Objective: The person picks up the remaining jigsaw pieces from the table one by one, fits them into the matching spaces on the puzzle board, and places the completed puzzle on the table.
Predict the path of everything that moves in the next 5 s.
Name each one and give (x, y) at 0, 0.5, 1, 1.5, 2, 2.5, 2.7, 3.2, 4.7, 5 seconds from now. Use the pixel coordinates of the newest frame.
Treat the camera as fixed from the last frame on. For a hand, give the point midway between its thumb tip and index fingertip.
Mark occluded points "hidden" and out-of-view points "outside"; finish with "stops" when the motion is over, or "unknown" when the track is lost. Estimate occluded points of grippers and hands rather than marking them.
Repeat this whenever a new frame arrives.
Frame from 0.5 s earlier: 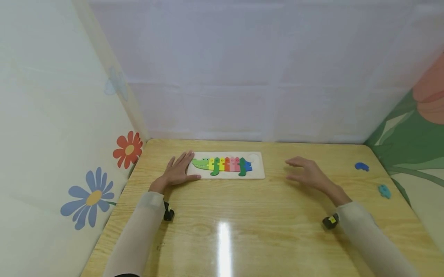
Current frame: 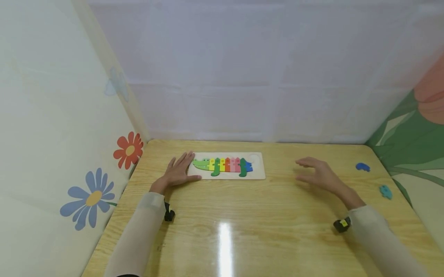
right hand: (289, 171) (298, 170) (306, 172) (317, 172) (327, 173) (337, 174) (341, 175) (350, 176) (371, 189) (372, 193)

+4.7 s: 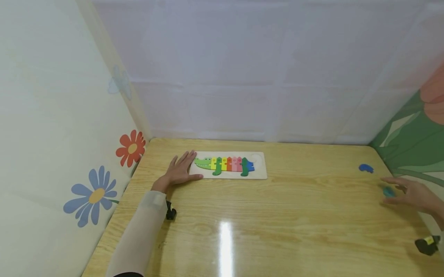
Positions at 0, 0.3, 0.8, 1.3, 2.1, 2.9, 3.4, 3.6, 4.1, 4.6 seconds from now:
light blue puzzle piece: (389, 192) (389, 192) (389, 192) (390, 194) (389, 194) (387, 194) (383, 189) (380, 189) (373, 185) (367, 183)
right hand: (374, 190) (376, 194) (378, 194) (380, 194) (379, 195) (379, 194) (374, 190) (370, 190) (363, 186) (357, 184)

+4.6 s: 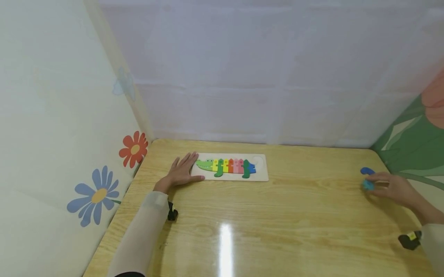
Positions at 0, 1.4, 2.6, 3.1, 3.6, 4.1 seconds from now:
light blue puzzle piece: (368, 185) (351, 178) (334, 173) (327, 172) (319, 171) (312, 170)
right hand: (359, 186) (342, 179) (325, 174) (319, 174) (311, 173) (303, 173)

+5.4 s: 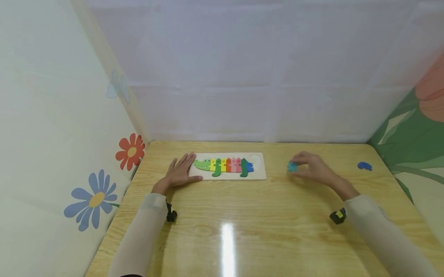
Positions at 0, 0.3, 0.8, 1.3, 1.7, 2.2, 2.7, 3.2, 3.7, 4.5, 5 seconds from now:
light blue puzzle piece: (292, 167) (289, 167) (282, 166) (276, 166) (271, 166) (267, 165) (261, 165) (258, 164) stops
right hand: (283, 169) (280, 169) (273, 168) (267, 168) (262, 168) (257, 168) (252, 167) (249, 166) stops

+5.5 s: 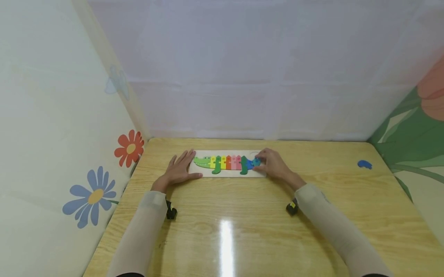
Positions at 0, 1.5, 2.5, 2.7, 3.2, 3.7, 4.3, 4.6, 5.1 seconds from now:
right hand: (247, 163) (248, 163) (264, 161) (268, 160) (278, 159) (287, 158) (302, 158) (309, 157) (320, 158)

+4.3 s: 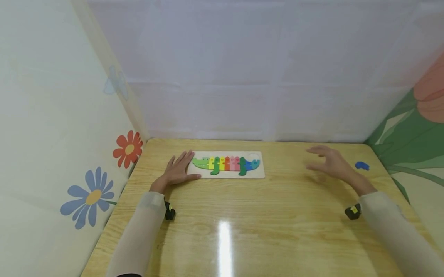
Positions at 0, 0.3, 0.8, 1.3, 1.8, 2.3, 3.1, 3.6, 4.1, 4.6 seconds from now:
right hand: (300, 159) (307, 158) (318, 159) (329, 158) (337, 161) (343, 163) (346, 166) (346, 168) stops

